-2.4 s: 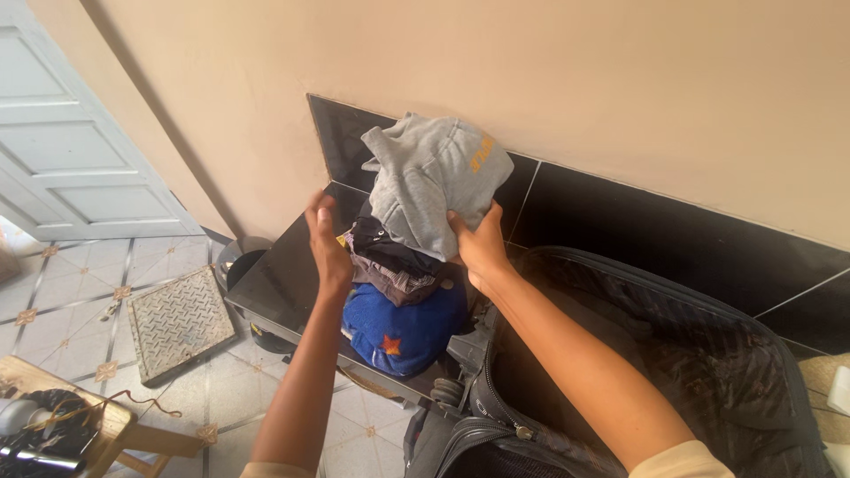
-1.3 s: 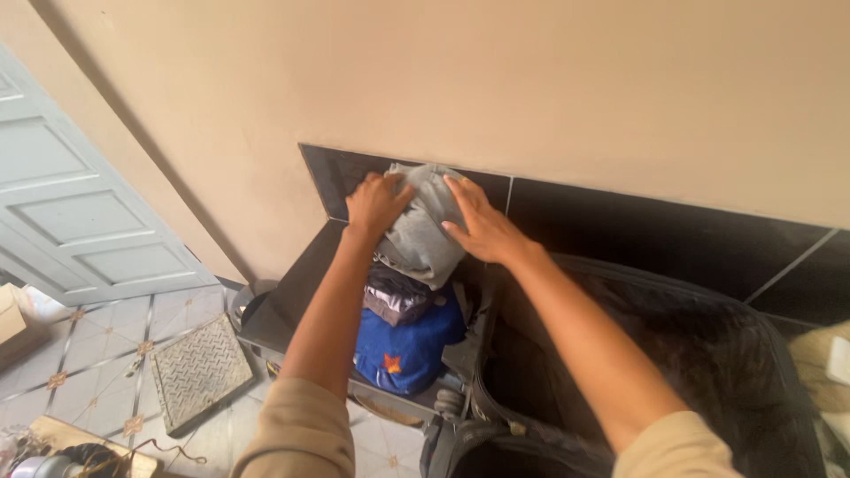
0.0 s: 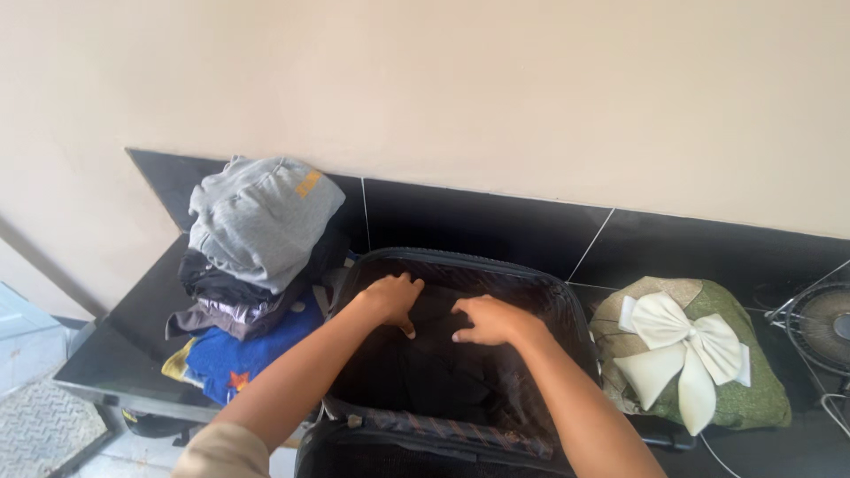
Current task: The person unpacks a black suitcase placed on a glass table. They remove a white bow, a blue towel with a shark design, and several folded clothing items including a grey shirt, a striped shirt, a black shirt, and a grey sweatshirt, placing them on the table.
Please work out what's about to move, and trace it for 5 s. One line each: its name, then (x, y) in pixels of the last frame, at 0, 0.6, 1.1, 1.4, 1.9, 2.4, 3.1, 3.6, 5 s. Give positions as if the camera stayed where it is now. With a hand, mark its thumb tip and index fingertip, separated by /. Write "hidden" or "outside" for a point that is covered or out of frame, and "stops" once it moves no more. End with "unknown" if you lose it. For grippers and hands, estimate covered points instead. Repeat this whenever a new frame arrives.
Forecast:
left hand: (410, 339)/(418, 284) (423, 290)/(426, 272) (397, 333)/(388, 287) (399, 336)/(395, 281) (434, 331)/(452, 303) (418, 294)/(407, 271) (423, 303)/(427, 287) (413, 266)/(427, 282) (427, 294)/(426, 303)
right hand: (457, 341)/(458, 312) (459, 312)/(468, 275) (474, 333)/(487, 323) (450, 317)/(467, 288) (453, 354)/(444, 289) (442, 314)/(463, 284) (439, 360)/(436, 259) (443, 362)/(447, 295) (446, 414)/(438, 364)

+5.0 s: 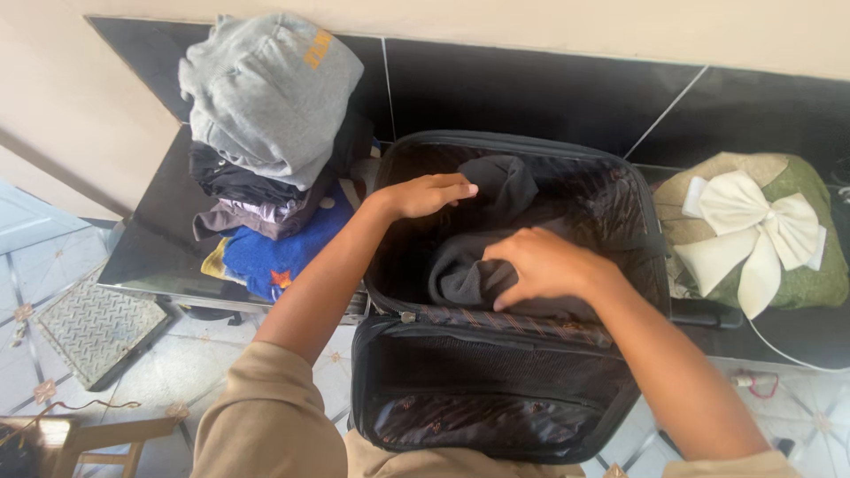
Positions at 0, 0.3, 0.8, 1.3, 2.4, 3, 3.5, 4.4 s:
charcoal black garment: (485, 246) (498, 225) (507, 229) (497, 231) (501, 229) (519, 221) (506, 233) (505, 238)
left hand: (470, 190)/(466, 200) (459, 152)/(466, 151) (473, 243)/(482, 174) (496, 216)/(469, 189) (509, 212)/(510, 183) (497, 229)/(505, 166) (498, 204)/(459, 185) (489, 190)/(456, 165)
right hand: (500, 309)/(487, 262) (496, 197)/(492, 168) (499, 171)/(504, 140) (510, 204)/(490, 181) (557, 188)/(555, 193) (581, 190)/(582, 178) (523, 214)/(522, 180) (526, 217)/(548, 172)

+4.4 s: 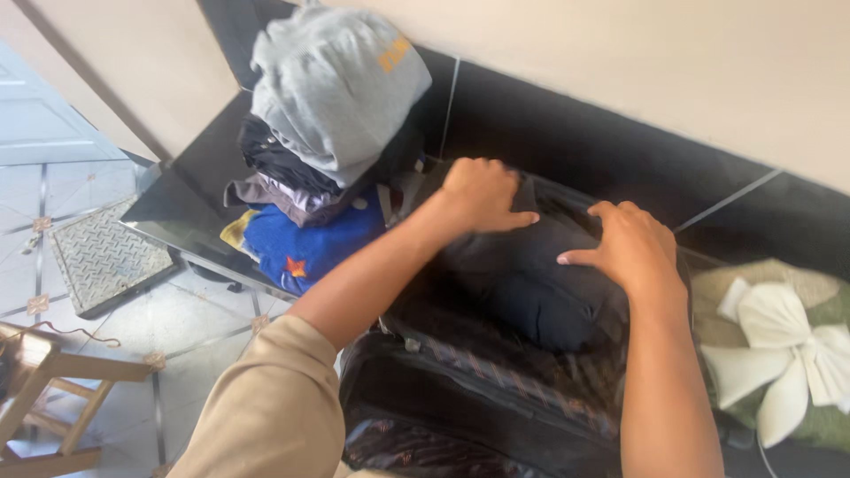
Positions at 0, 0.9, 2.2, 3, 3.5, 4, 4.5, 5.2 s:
charcoal black garment: (531, 276) (530, 286) (509, 272) (531, 237) (534, 255) (548, 262) (539, 247) (519, 264)
left hand: (527, 223)/(497, 188) (538, 234)/(532, 211) (515, 241)/(492, 216) (508, 155)/(510, 155) (520, 127)/(521, 163) (470, 286)/(543, 203) (473, 276)/(549, 204) (508, 279)/(503, 211)
right hand: (560, 260)/(593, 218) (545, 249)/(558, 240) (525, 263)/(530, 241) (594, 233)/(576, 190) (561, 252)/(568, 208) (546, 233)/(585, 174) (565, 327)/(565, 204) (555, 325)/(544, 216)

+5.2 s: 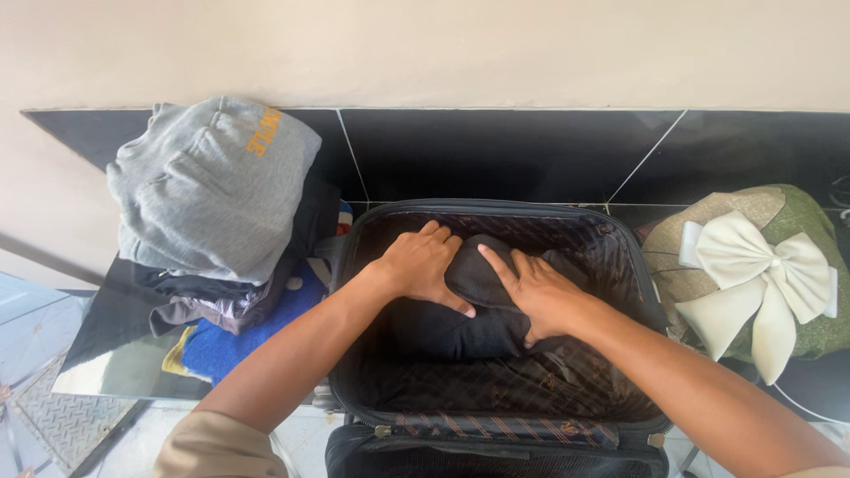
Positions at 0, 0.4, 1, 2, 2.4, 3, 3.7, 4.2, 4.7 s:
charcoal black garment: (475, 299) (466, 304) (508, 314) (480, 306) (475, 305) (484, 315) (492, 316) (479, 313) (478, 303)
open black suitcase: (497, 356) (497, 356) (497, 356) (497, 356) (497, 356) (497, 356) (509, 381) (496, 379) (496, 379)
left hand: (467, 321)/(445, 249) (443, 321)/(451, 246) (470, 350)/(469, 245) (440, 349)/(434, 248) (424, 373)/(430, 250) (418, 367)/(417, 258) (401, 220)/(399, 207) (431, 350)/(470, 256) (429, 319)/(466, 247)
right hand: (531, 349)/(484, 243) (528, 341)/(475, 249) (588, 345)/(505, 273) (494, 380)/(465, 255) (504, 359)/(464, 254) (496, 370)/(427, 309) (526, 247)/(523, 210) (511, 377)/(488, 256) (518, 372)/(484, 253)

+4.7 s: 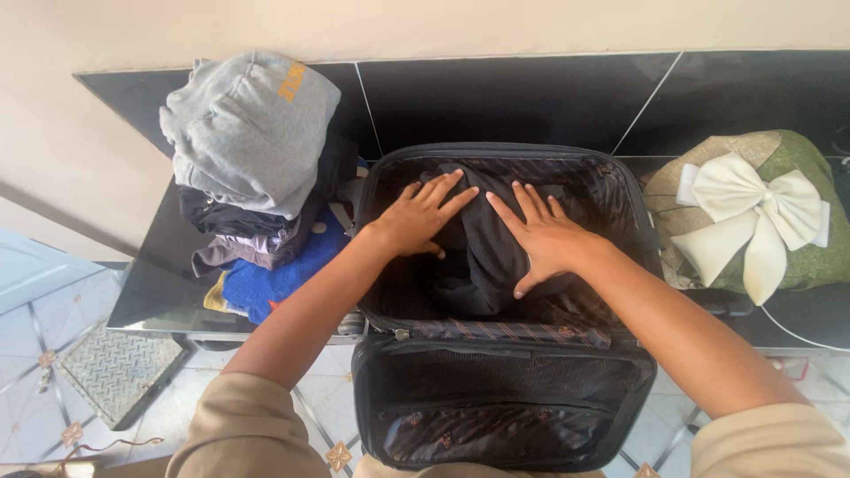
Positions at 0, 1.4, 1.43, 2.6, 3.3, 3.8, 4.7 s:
charcoal black garment: (485, 239) (514, 249) (517, 246) (495, 238) (492, 236) (498, 249) (497, 234)
left hand: (439, 259)/(474, 189) (516, 225)/(544, 203) (511, 216)/(538, 190) (454, 289)/(499, 253) (501, 258)/(513, 226) (487, 239)/(501, 221) (459, 203)/(453, 193)
right hand: (522, 302)/(490, 193) (532, 200)/(530, 179) (533, 198)/(533, 176) (529, 222)/(492, 216) (542, 317)/(487, 273) (549, 279)/(524, 281) (582, 269)/(569, 270)

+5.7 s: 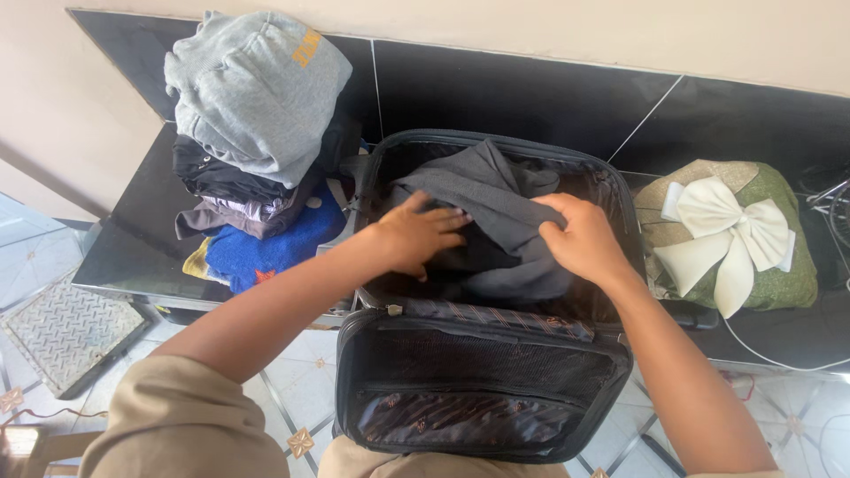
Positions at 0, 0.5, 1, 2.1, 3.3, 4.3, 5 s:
charcoal black garment: (489, 219) (479, 215) (505, 250) (509, 232) (471, 272) (481, 262) (481, 261)
left hand: (424, 277)/(465, 243) (422, 263)/(442, 216) (446, 247)/(465, 206) (453, 215)/(491, 178) (425, 273)/(503, 216) (471, 297)/(473, 231) (441, 295)/(451, 219)
right hand: (546, 227)/(535, 199) (487, 304)/(469, 261) (496, 279)/(483, 246) (506, 286)/(480, 231) (522, 310)/(525, 228) (494, 304)/(483, 227) (508, 321)/(493, 210)

